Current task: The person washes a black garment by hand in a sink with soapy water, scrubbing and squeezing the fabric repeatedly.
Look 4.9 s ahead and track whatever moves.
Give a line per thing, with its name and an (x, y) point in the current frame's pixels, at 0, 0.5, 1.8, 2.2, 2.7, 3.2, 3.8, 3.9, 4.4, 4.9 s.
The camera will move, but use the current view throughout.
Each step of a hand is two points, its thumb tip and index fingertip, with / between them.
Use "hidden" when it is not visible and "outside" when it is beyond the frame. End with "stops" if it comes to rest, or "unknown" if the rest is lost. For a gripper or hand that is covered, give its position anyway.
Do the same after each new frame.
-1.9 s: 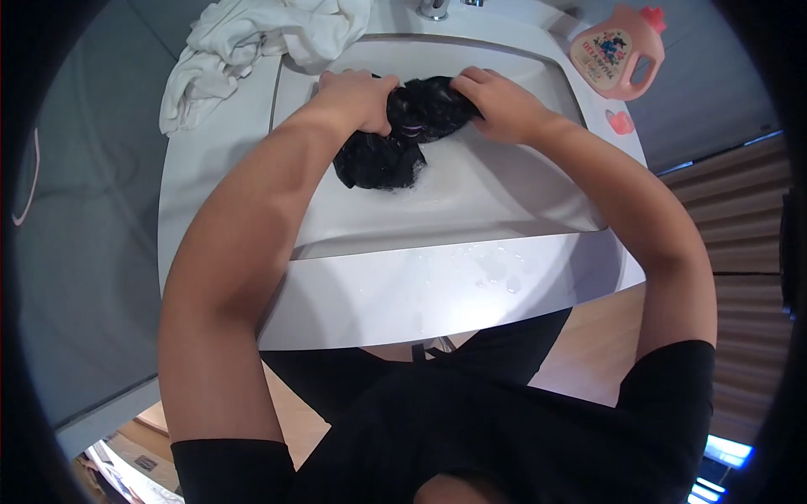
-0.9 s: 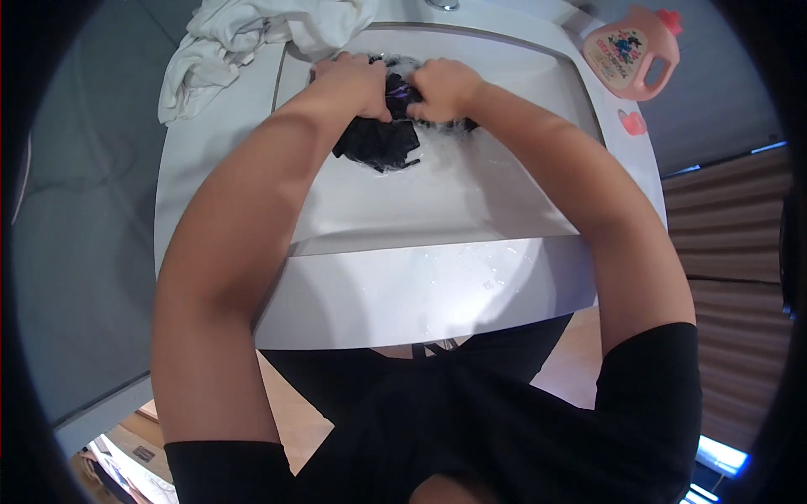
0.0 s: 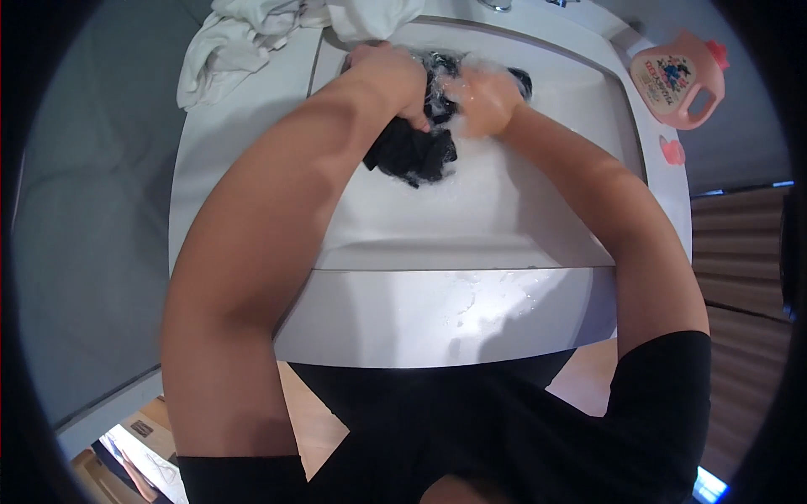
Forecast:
black garment with purple stripes: (431, 118) (447, 121) (435, 144) (425, 119) (445, 117) (427, 128) (445, 109) (445, 119) (429, 115) (439, 109)
left hand: (422, 128)/(399, 86) (417, 116)/(398, 81) (395, 130)/(416, 104) (400, 121)/(393, 98) (399, 108)/(398, 81) (401, 133)/(407, 105) (402, 107)/(399, 79) (402, 108)/(399, 78) (401, 121)/(404, 85) (403, 104)/(403, 78)
right hand: (447, 119)/(438, 81) (522, 167)/(482, 140) (494, 198)/(460, 154) (445, 127)/(433, 85) (528, 157)/(498, 126) (458, 139)/(443, 100) (505, 128)/(484, 105) (519, 162)/(490, 131) (456, 139)/(444, 96) (494, 136)/(469, 109)

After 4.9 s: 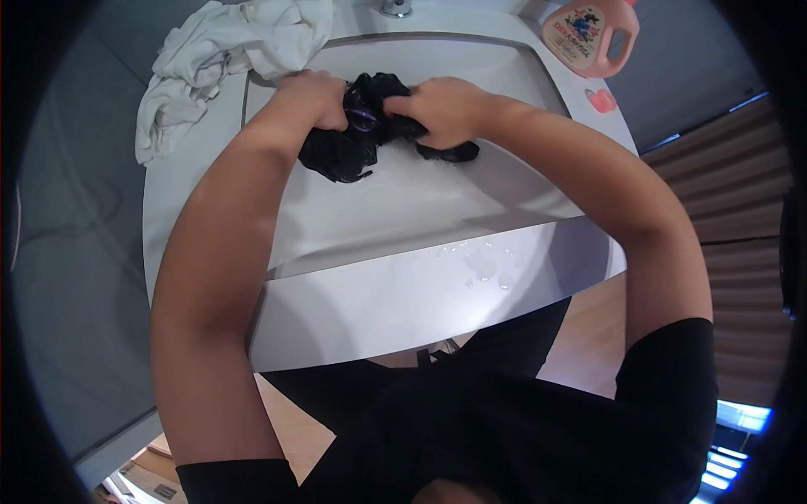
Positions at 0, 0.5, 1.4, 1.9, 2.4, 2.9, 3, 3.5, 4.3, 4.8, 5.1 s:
black garment with purple stripes: (369, 121) (364, 128) (384, 128) (355, 119) (380, 133) (361, 118) (358, 114) (384, 136) (368, 117) (377, 141) (360, 118)
left hand: (336, 123)/(334, 100) (328, 131)/(331, 106) (320, 117)/(323, 106) (322, 116)/(322, 103) (321, 112)/(321, 98) (324, 113)/(323, 102) (325, 111)/(325, 98) (322, 112)/(321, 99) (333, 113)/(332, 100) (335, 126)/(342, 107) (329, 118)/(330, 104)
right hand: (424, 133)/(396, 114) (394, 158)/(375, 127) (457, 178)/(422, 151) (385, 114)/(393, 102) (471, 168)/(433, 152) (389, 124)/(382, 95) (388, 119)/(388, 96) (472, 161)/(431, 143) (403, 105)/(396, 95) (419, 184)/(394, 159) (378, 136)/(378, 109)

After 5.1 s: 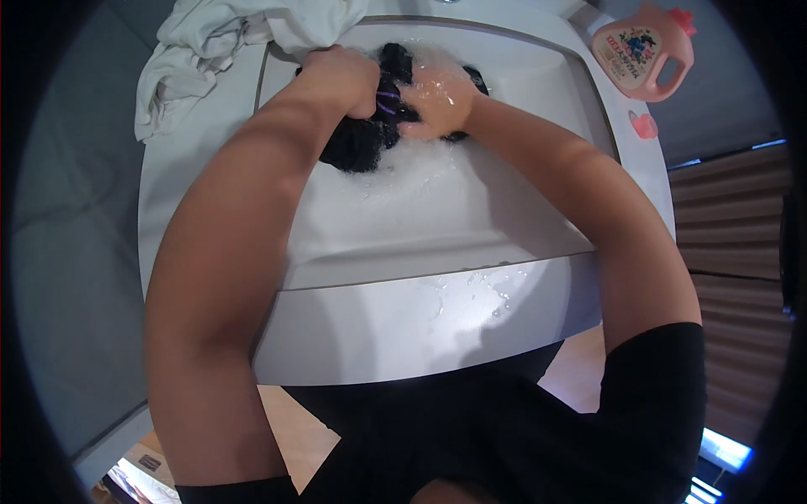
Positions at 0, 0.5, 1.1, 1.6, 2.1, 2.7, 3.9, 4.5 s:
black garment with purple stripes: (388, 105) (405, 109) (394, 111) (407, 127) (396, 122) (408, 117) (427, 115) (462, 110)
left hand: (355, 101)/(357, 85) (357, 93)/(359, 80) (368, 111)/(371, 79) (360, 112)/(367, 82) (374, 143)/(372, 89) (365, 124)/(371, 81) (370, 124)/(380, 98) (439, 125)/(441, 84)
right hand: (406, 126)/(409, 97) (477, 124)/(444, 110) (430, 131)/(391, 116) (481, 171)/(433, 146) (429, 154)/(403, 122) (468, 128)/(440, 104) (503, 127)/(471, 104) (501, 91)/(488, 73)

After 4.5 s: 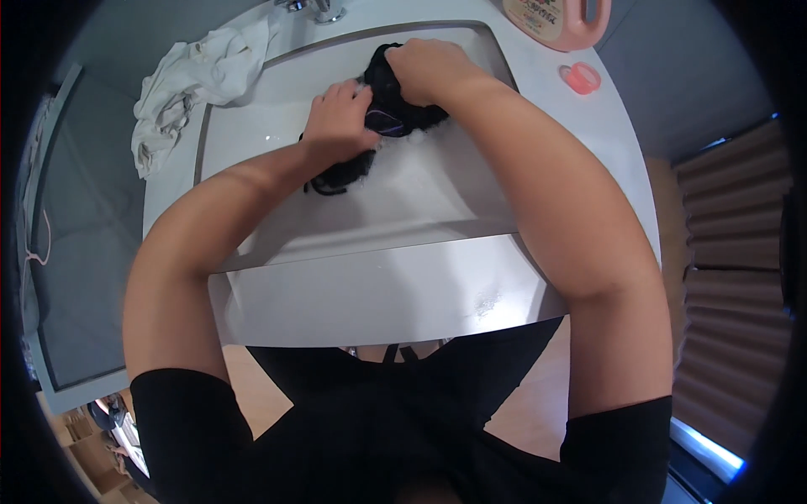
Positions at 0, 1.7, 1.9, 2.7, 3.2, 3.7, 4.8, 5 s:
black garment with purple stripes: (387, 113) (371, 110) (358, 122) (389, 93) (367, 113) (389, 103) (378, 115) (389, 106)
left hand: (372, 131)/(367, 93) (333, 137)/(334, 122) (311, 171)/(317, 142) (389, 109)/(397, 93) (315, 149)/(355, 111) (370, 138)/(377, 108) (368, 172)/(384, 137) (376, 137)/(384, 109)
right hand: (417, 85)/(406, 72) (437, 66)/(431, 61) (437, 65)/(429, 58) (420, 101)/(408, 74) (432, 62)/(428, 52) (410, 113)/(409, 71) (402, 118)/(397, 84) (407, 108)/(404, 71)

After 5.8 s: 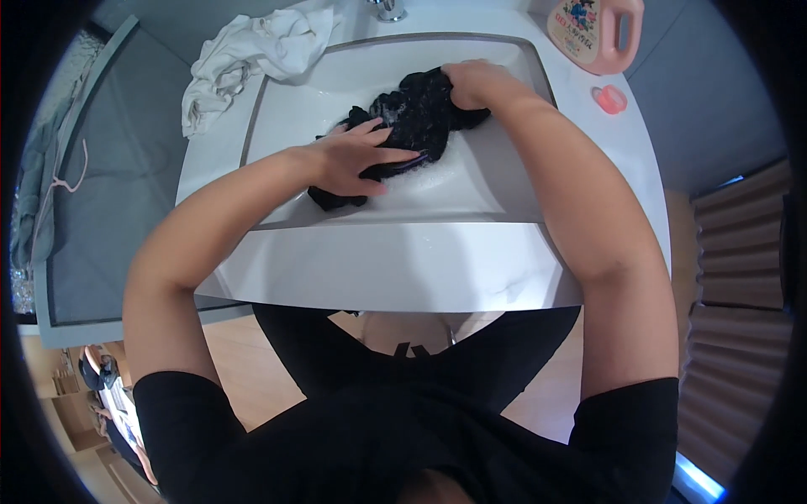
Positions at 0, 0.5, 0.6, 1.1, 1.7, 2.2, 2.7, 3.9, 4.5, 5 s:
black garment with purple stripes: (403, 129) (439, 96) (431, 95) (403, 110) (435, 116) (445, 109) (409, 106) (389, 64) (400, 120) (431, 101)
left hand: (382, 180)/(418, 151) (431, 127)/(436, 104) (425, 127)/(427, 104) (355, 149)/(402, 126) (403, 125)/(439, 81) (414, 109)/(450, 77) (384, 150)/(371, 111) (334, 70)/(343, 52) (395, 153)/(404, 84) (425, 121)/(420, 73)
right hand: (466, 89)/(454, 77) (459, 90)/(457, 65) (462, 88)/(455, 63) (482, 72)/(476, 67) (461, 96)/(453, 90) (482, 80)/(478, 73) (461, 31)/(446, 24) (468, 34)/(450, 34) (429, 148)/(431, 91) (457, 132)/(454, 86)

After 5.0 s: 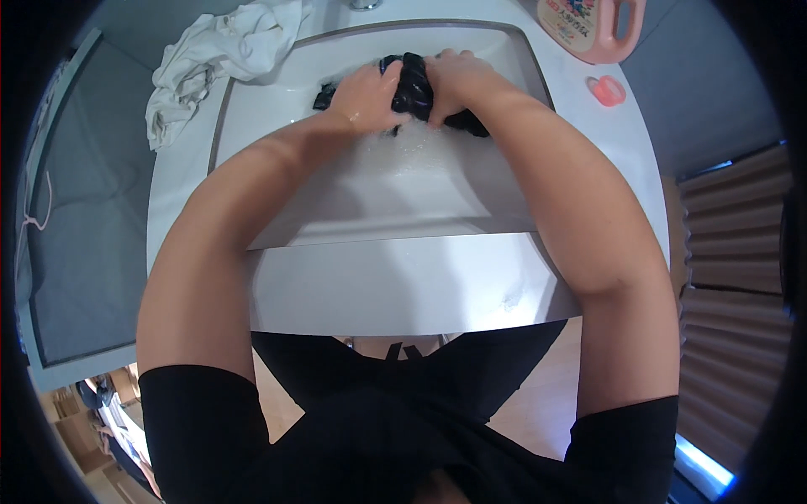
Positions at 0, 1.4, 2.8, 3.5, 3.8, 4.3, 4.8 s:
black garment with purple stripes: (409, 92) (410, 86) (414, 83) (378, 134) (400, 109) (407, 97) (378, 117)
left hand: (403, 114)/(395, 63) (384, 120)/(376, 105) (400, 120)/(391, 103) (361, 176)/(371, 109) (394, 135)/(391, 86) (408, 117)/(389, 100) (343, 171)/(369, 115)
right hand: (437, 124)/(433, 75) (446, 110)/(445, 86) (443, 120)/(434, 68) (427, 164)/(411, 136) (430, 128)/(422, 108) (435, 77)/(427, 59) (446, 76)/(434, 58)

